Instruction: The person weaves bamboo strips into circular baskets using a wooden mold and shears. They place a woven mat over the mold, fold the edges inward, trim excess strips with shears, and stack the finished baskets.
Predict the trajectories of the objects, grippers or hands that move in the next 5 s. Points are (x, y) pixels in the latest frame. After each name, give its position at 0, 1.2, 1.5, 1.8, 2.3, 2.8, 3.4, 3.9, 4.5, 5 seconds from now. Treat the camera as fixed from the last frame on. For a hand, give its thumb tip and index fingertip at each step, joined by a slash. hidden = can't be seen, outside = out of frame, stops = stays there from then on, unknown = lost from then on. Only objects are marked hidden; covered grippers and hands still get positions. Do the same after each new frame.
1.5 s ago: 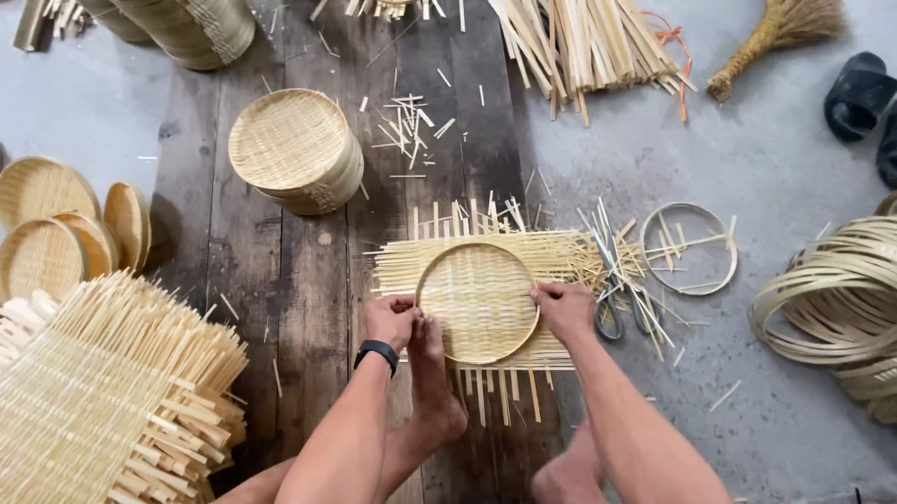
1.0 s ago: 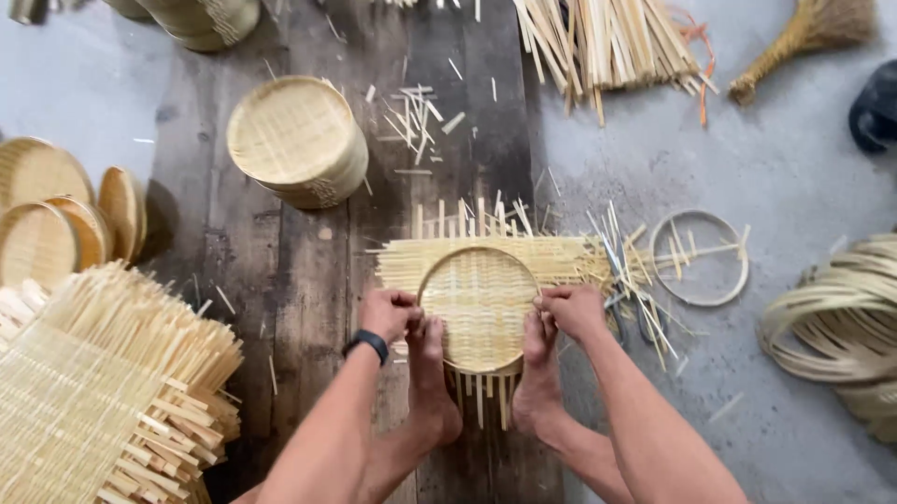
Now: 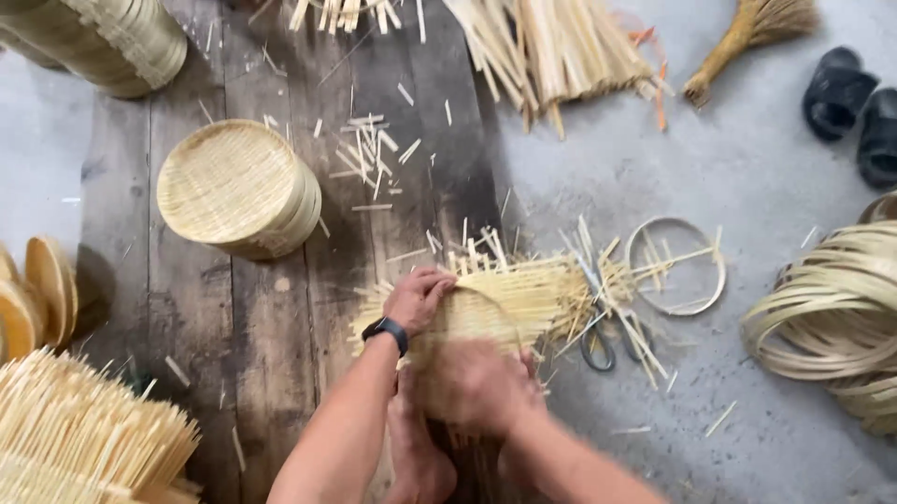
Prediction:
woven bamboo mat basket: (474, 319) (461, 349) (451, 339) (466, 316) (456, 367) (469, 355) (470, 355) (474, 354) (478, 354) (484, 367)
bamboo hoop: (465, 343) (461, 351) (452, 341) (472, 319) hidden hidden hidden hidden hidden hidden
round wooden mold: hidden hidden hidden hidden (467, 366) (475, 351) (477, 353) (480, 355) (486, 354) (495, 365)
metal shears: (605, 322) (605, 322) (605, 322) (605, 322) (605, 322) (604, 357) (636, 395) (635, 387) (554, 356) (563, 354)
left hand: (447, 282)/(452, 279) (417, 280)/(419, 304) (430, 282)/(411, 301) (467, 315)/(430, 312) (472, 409)/(456, 384) (489, 395)/(482, 328) (494, 384)/(473, 329) (494, 384)/(482, 328) (505, 383)/(467, 322) (501, 402)/(485, 330)
right hand: (449, 381)/(443, 343) (490, 284)/(499, 306) (555, 281)/(559, 286) (680, 345)/(677, 348) (612, 371)/(649, 343) (607, 387)/(610, 381) (598, 425)/(608, 431) (598, 407)/(602, 384) (556, 382)/(581, 355) (575, 365)/(585, 349)

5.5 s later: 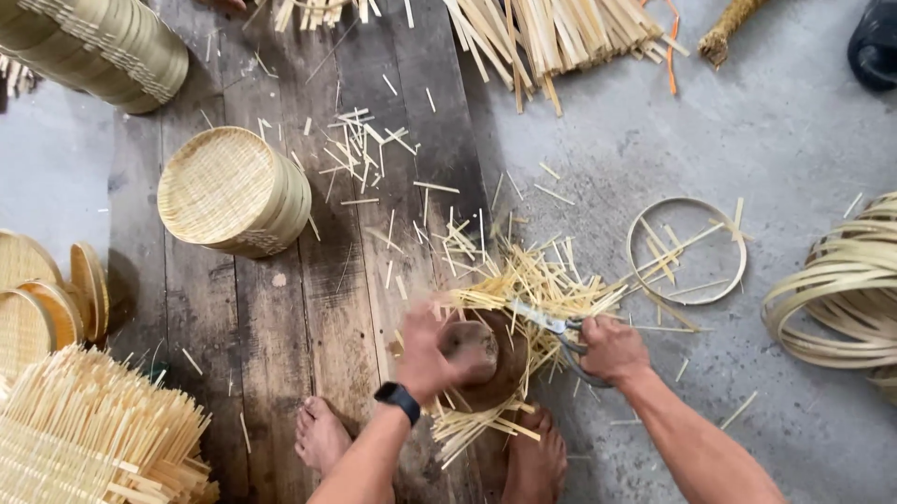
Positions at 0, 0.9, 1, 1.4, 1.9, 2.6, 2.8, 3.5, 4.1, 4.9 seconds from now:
woven bamboo mat basket: (476, 357) (455, 350) (454, 343) (459, 344) (459, 347) (456, 354) (455, 354) (456, 358) (458, 361) (458, 365)
round wooden mold: (476, 356) (463, 350) (462, 346) (461, 340) (459, 343) (463, 350) (462, 352) (460, 356) stops
metal shears: (558, 329) (588, 347) (613, 325) (587, 380) (548, 337) (561, 339) (559, 347) (552, 344) (549, 338) (547, 347)
left hand: (483, 357)/(456, 299) (468, 385)/(483, 325) (476, 380)/(472, 313) (422, 297)/(427, 264) (427, 292)/(429, 289) (474, 378)/(452, 310) (478, 382)/(455, 306) (487, 375)/(462, 321) (486, 385)/(466, 327) (486, 398)/(468, 330)
right hand: (587, 341)/(589, 331) (551, 338)/(566, 352) (594, 338)/(613, 324) (611, 414)/(617, 382) (565, 347)/(580, 341) (561, 348)/(582, 333) (568, 346)/(579, 332) (551, 346)/(576, 325) (564, 347)/(576, 334) (567, 354)/(577, 347)

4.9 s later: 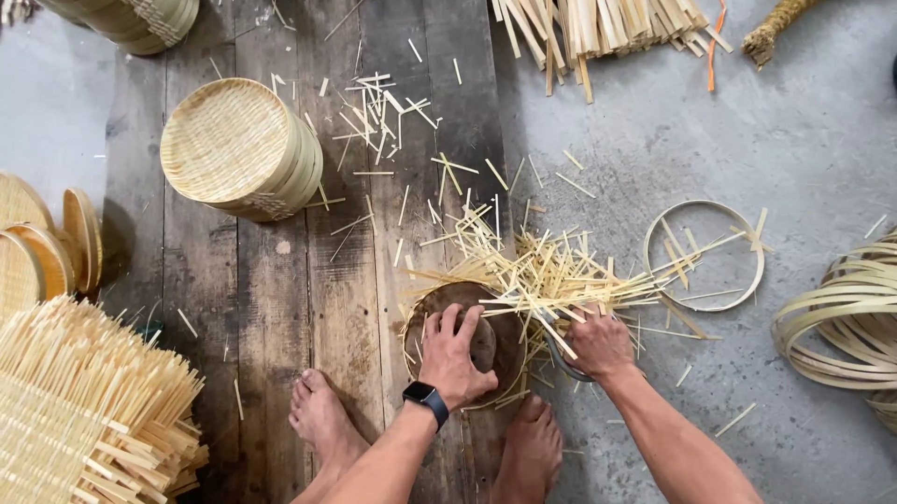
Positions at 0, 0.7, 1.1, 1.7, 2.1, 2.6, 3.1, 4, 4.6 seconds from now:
woven bamboo mat basket: (464, 343) (469, 343) (472, 344) (463, 346) (464, 350) (469, 350) (462, 354) (439, 326) (439, 346)
round wooden mold: (468, 342) (473, 342) (474, 344) (462, 348) (461, 355) (465, 354) (462, 354) (457, 338) (553, 355)
metal shears: (552, 330) (552, 324) (543, 312) (575, 313) (600, 309) stops
left hand: (490, 378)/(478, 309) (487, 376)/(479, 308) (487, 378)/(486, 309) (472, 391)/(495, 323) (461, 284)/(455, 282) (476, 282)/(469, 278) (411, 330)/(408, 329) (410, 361)/(394, 369) (383, 312)/(387, 340)
right hand: (571, 339)/(581, 332) (563, 347)/(577, 296) (570, 327)/(583, 304) (579, 325)/(588, 321) (553, 353)/(569, 351) (520, 337)/(525, 340) (518, 362)/(523, 365) (489, 372)/(522, 323) (587, 360)/(575, 325)

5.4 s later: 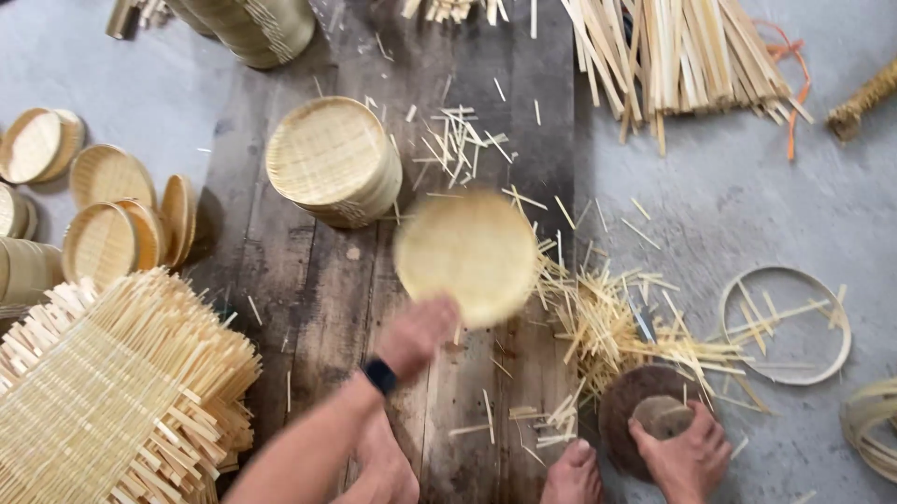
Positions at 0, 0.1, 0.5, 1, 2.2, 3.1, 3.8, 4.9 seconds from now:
woven bamboo mat basket: (467, 259) (406, 174) (325, 137) (320, 139) (334, 147) stops
round wooden mold: (656, 417) (656, 414) (658, 405) (661, 402) (515, 360) (530, 368) hidden hidden
woven bamboo mat basket: (95, 399) (95, 399) (95, 399) (95, 399) (85, 417) (363, 309) (518, 360) (524, 360)
left hand: (440, 318)/(456, 305) (394, 240)/(407, 227) (339, 190)/(349, 180) (336, 199)/(347, 185) (372, 386)/(362, 373) (414, 406)/(424, 360) (488, 374)/(457, 339) (510, 425)/(534, 369)
right hand: (635, 420)/(695, 400) (637, 422)/(695, 402) (640, 414)/(693, 398) (643, 415)/(696, 399) (561, 388)/(546, 395) (610, 379)/(595, 367) (589, 371)/(583, 358) (585, 373)/(587, 355)

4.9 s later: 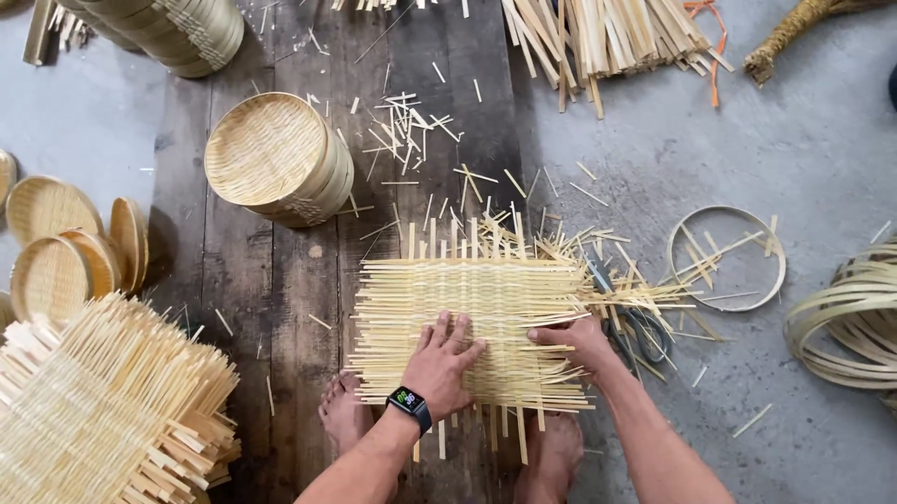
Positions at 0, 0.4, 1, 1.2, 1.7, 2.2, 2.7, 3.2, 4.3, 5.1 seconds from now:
woven bamboo mat basket: (469, 333) (467, 320) (462, 303) (462, 330) (462, 330) (462, 330) (462, 330) (462, 330) (462, 330) (454, 320)
bamboo hoop: (726, 258) (726, 258) (726, 207) (593, 268) (482, 335) (493, 310) (478, 347) (472, 319) stops
left hand: (466, 397)/(484, 341) (475, 397)/(481, 332) (480, 383)/(475, 323) (584, 324)/(577, 264) (467, 270)/(468, 353) (384, 257)/(416, 268) (386, 269)/(385, 297) (406, 314)/(402, 305) (411, 321)/(404, 317) (413, 304)/(402, 288)
right hand: (531, 338)/(533, 322) (665, 295)/(670, 295) (722, 242)/(721, 226) (624, 297)/(607, 265) (491, 359)/(487, 350) (578, 240)/(559, 237) (560, 271)/(533, 298) (532, 308)/(536, 301) (528, 307)/(536, 300) (509, 309)/(525, 281)

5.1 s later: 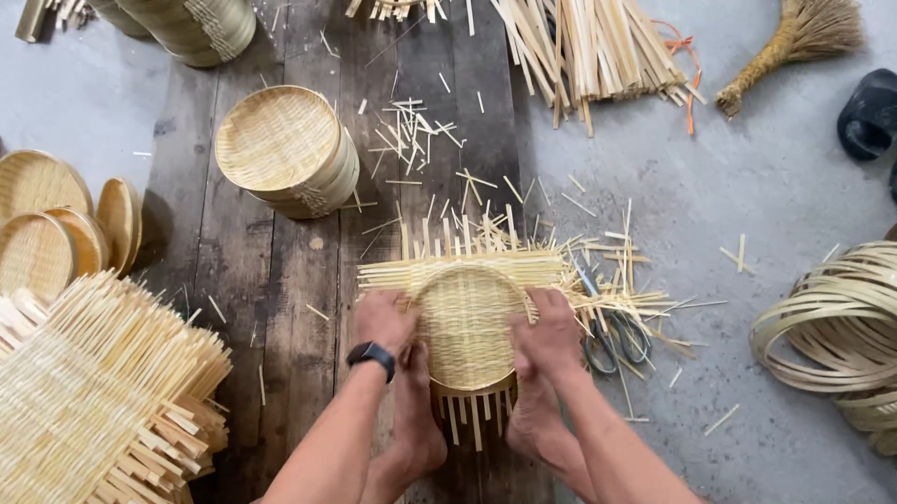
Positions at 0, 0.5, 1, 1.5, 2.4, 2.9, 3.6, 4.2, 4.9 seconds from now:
round wooden mold: hidden hidden hidden hidden hidden hidden (465, 315) (479, 316) (489, 319)
metal shears: (605, 322) (605, 322) (605, 322) (605, 322) (605, 322) (605, 322) (633, 404) (628, 374) (569, 328)
woven bamboo mat basket: (467, 319) (481, 293) (477, 293) (471, 305) (466, 320) (484, 272) (476, 299) (493, 301) (502, 306)
bamboo hoop: (469, 326) (488, 318) (477, 318) (469, 324) (465, 334) (468, 272) hidden hidden hidden
left hand: (417, 307)/(406, 291) (468, 261)/(474, 256) (472, 249)/(470, 257) (463, 253)/(454, 270) (418, 275)/(420, 293) (453, 263)/(438, 266) (500, 326)/(447, 277) (500, 349)/(481, 282) (488, 354)/(496, 288)
right hand: (513, 316)/(529, 289) (452, 385)/(450, 337) (485, 256)/(481, 255) (501, 267)/(491, 269) (444, 262)/(453, 263) (656, 362)/(658, 359) (633, 417)/(632, 409) (598, 367)/(614, 382) (587, 355)/(590, 329)

